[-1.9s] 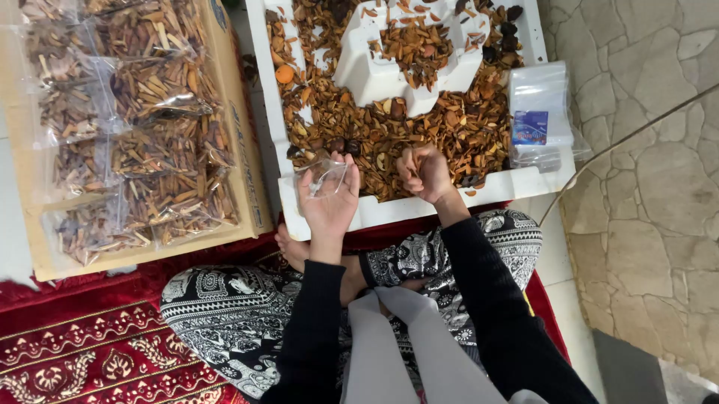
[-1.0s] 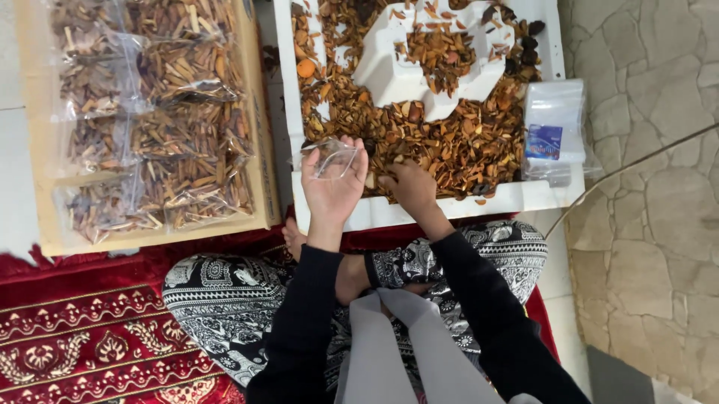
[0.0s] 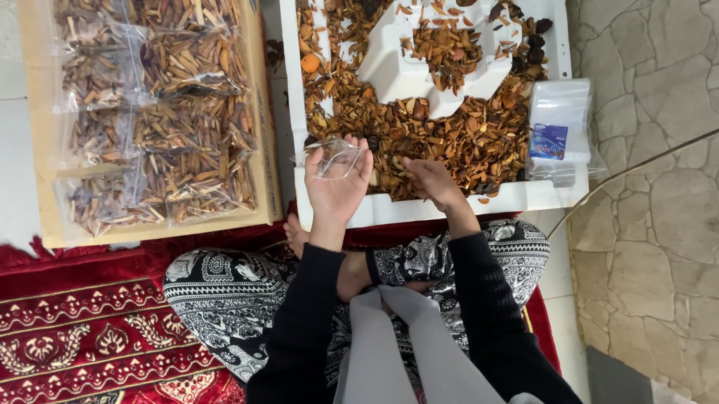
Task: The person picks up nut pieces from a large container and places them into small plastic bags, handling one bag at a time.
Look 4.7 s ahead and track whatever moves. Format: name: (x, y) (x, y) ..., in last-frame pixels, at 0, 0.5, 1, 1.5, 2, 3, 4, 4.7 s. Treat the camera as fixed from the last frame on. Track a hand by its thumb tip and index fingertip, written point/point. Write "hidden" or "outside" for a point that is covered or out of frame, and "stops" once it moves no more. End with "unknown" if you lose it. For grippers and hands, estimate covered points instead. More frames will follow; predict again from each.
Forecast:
small clear plastic bag: (333, 158) (333, 158) (332, 158) (332, 158) (335, 160) (342, 168) (380, 189) (384, 190)
first handful of brown nut pieces: hidden hidden (418, 174) hidden hidden (417, 171) (403, 183) (396, 189)
left hand: (320, 151)/(346, 138) (320, 150)/(346, 137) (319, 151)/(345, 138) (320, 152)/(345, 138) (322, 153)/(349, 140) (341, 161)/(355, 150) (364, 171)/(378, 175) (365, 179)/(392, 178)
right hand: (409, 162)/(408, 179) (400, 158)/(405, 180) (418, 158)/(408, 168) (410, 158)/(409, 176) (382, 163)/(391, 172) (423, 162)/(414, 171) (396, 167)/(381, 178) (401, 156)/(399, 185)

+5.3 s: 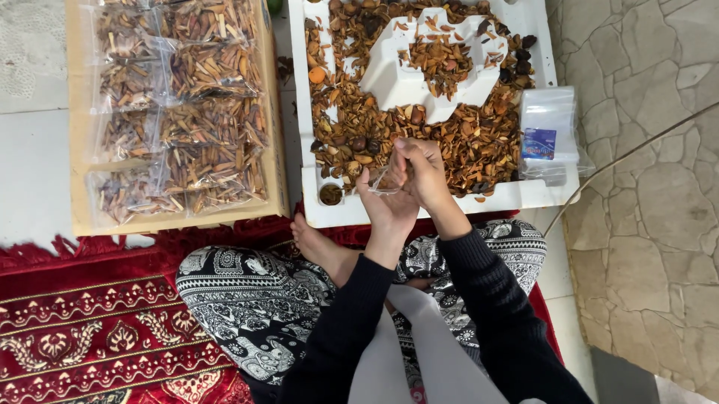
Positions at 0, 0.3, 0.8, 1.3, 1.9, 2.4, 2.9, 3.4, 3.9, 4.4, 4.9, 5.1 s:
small clear plastic bag: (384, 180) (385, 180) (384, 182) (383, 185) (385, 188) (382, 196) (369, 185) (355, 175) (351, 162) (351, 158) (346, 156) (345, 155)
first handful of brown nut pieces: (397, 171) (396, 172) (388, 181) hidden hidden (377, 183) (370, 174) (347, 162) (342, 147) (336, 143) stops
left hand: (363, 171)/(392, 170) (366, 167)/(390, 177) (364, 168)/(381, 179) (362, 166)/(386, 169) (368, 165)/(397, 158) (366, 181)/(383, 188) (353, 174)/(379, 167) (339, 168)/(372, 154) (340, 163)/(371, 147) (344, 164)/(364, 143) stops
right hand: (396, 141)/(401, 173) (396, 140)/(397, 172) (385, 144)/(382, 176) (393, 156)/(391, 184) (389, 186)/(375, 186) (406, 211)/(395, 202) (475, 177)/(471, 172) (393, 156)/(405, 129) (415, 130)/(418, 119) (401, 146)/(401, 138) (350, 115)/(348, 107) (351, 114)/(352, 115)

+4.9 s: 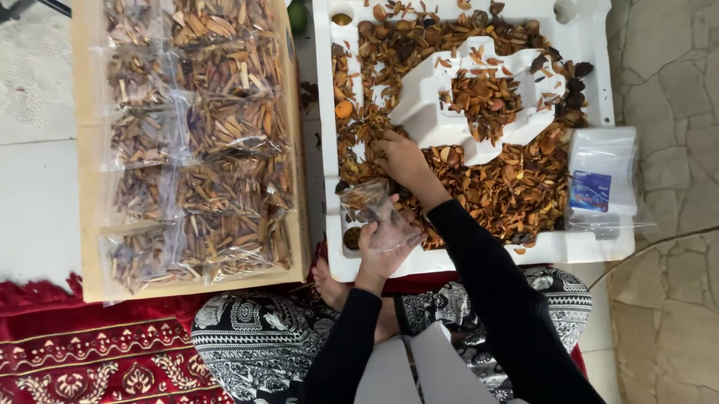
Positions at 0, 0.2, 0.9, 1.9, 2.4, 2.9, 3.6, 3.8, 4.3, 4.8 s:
right hand: (379, 159)/(377, 150) (382, 159)/(382, 159) (388, 159)/(381, 158) (393, 190)/(385, 171) (375, 168)/(376, 159) (390, 117)/(370, 127) (379, 145)/(372, 138) (385, 124)/(383, 118) (383, 118)/(355, 97) (379, 161)/(362, 131)

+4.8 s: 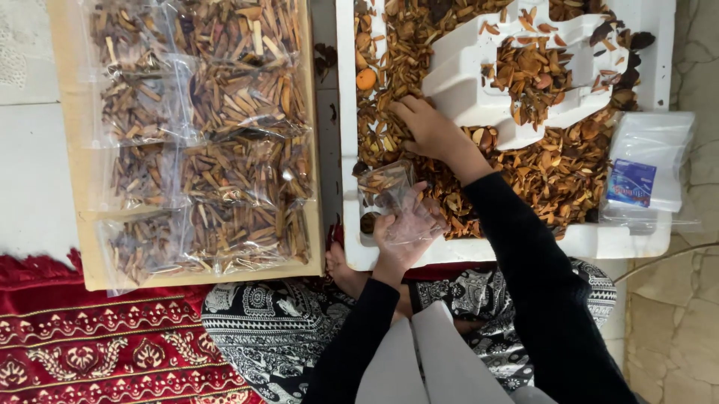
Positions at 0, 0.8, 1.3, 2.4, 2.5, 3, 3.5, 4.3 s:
small clear plastic bag: (395, 200) (399, 203) (400, 209) (439, 232) (441, 234) (452, 223) (456, 204) (466, 215)
second handful of brown nut pieces: hidden hidden (455, 159) (527, 221) (530, 222) (551, 246) (547, 258) (531, 258)
left hand: (390, 220)/(423, 182) (388, 220)/(423, 183) (390, 220)/(426, 186) (434, 226)/(452, 201) (437, 229)/(455, 205) (452, 212)/(465, 203) (483, 204)/(485, 179) (488, 205)/(500, 193)
right hand: (406, 141)/(388, 106) (391, 145)/(393, 133) (463, 140)/(456, 147) (549, 198)/(518, 186) (548, 201)/(522, 187) (556, 217)/(541, 207) (541, 236)/(513, 229) (527, 240)/(504, 218)

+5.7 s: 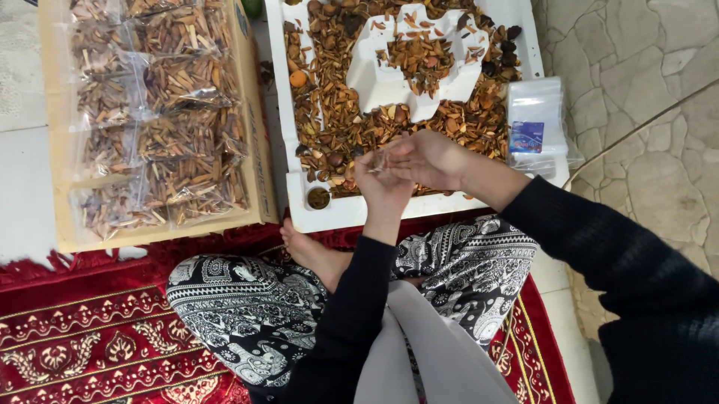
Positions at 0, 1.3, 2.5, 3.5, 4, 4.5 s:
small clear plastic bag: (368, 164) (337, 160) (320, 147) (317, 154) (323, 161) (325, 162)
third handful of brown nut pieces: hidden hidden hidden hidden (396, 145) (412, 152)
left hand: (373, 141)/(381, 155) (323, 175)/(361, 154) (312, 174)/(337, 143) (311, 175)/(334, 144) (314, 176)/(338, 147) (317, 177)/(340, 147)
right hand: (383, 140)/(377, 144) (348, 106)/(337, 88) (332, 98)/(318, 76) (338, 118)/(343, 114) (399, 126)/(391, 133) (415, 134)/(400, 131)

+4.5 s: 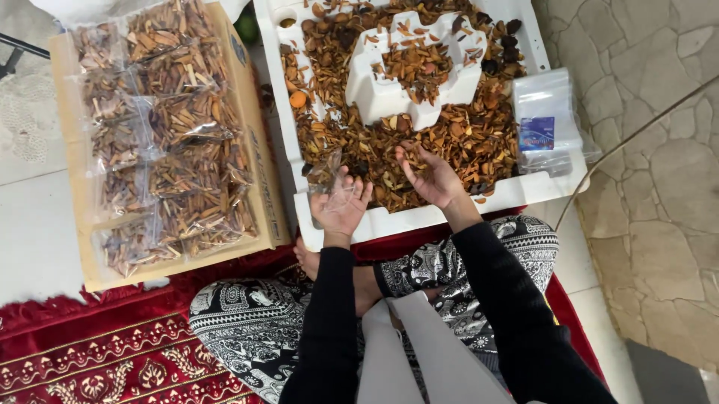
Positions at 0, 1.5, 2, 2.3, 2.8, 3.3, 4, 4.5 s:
small clear plastic bag: (330, 183) (362, 179) (363, 182) stops
third handful of brown nut pieces: (418, 165) (434, 159) (432, 156) (429, 154) (428, 154) (421, 156) (424, 159) hidden
left hand: (324, 199)/(344, 167) (355, 183)/(375, 160) (354, 186)/(375, 164) stops
right hand: (419, 147)/(404, 144) (439, 143)/(425, 137) (441, 145)/(427, 136) (431, 155)/(419, 141) (432, 155)/(413, 139) (430, 147)/(408, 140) (427, 154)/(418, 144) (432, 149)/(422, 136)

